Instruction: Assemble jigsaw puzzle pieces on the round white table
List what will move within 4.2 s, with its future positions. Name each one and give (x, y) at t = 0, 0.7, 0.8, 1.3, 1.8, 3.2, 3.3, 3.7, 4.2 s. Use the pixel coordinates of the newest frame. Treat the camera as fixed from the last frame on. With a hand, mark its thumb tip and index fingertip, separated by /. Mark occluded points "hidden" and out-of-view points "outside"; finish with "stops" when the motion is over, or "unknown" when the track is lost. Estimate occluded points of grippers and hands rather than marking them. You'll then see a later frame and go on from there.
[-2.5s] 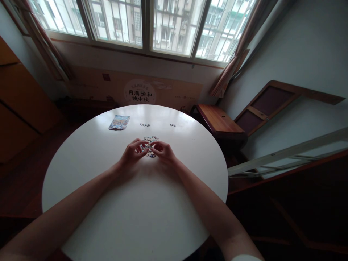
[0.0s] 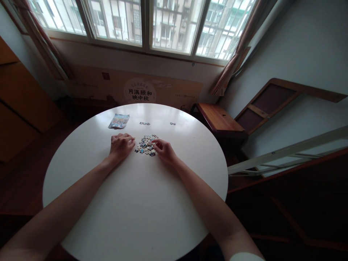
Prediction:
small jigsaw puzzle piece: (133, 138) hidden hidden hidden (137, 123) stops
left hand: (134, 140)/(135, 140) (137, 140)/(136, 136) (137, 140)/(135, 136) (143, 137)/(142, 133) (142, 130)/(137, 124) (140, 134)/(136, 139) (141, 138)/(135, 142) (141, 146)/(136, 151) (142, 146)/(136, 152)

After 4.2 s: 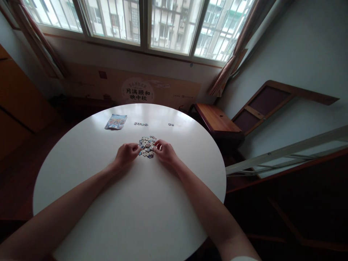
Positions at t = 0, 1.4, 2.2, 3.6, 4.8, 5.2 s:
small jigsaw puzzle piece: (155, 146) (148, 148) stops
left hand: (139, 148)/(133, 153) (143, 149)/(137, 155) (145, 150)/(145, 149) stops
right hand: (155, 148)/(154, 146) (148, 150)/(148, 148) (148, 151)/(148, 148) (149, 148)/(149, 148) stops

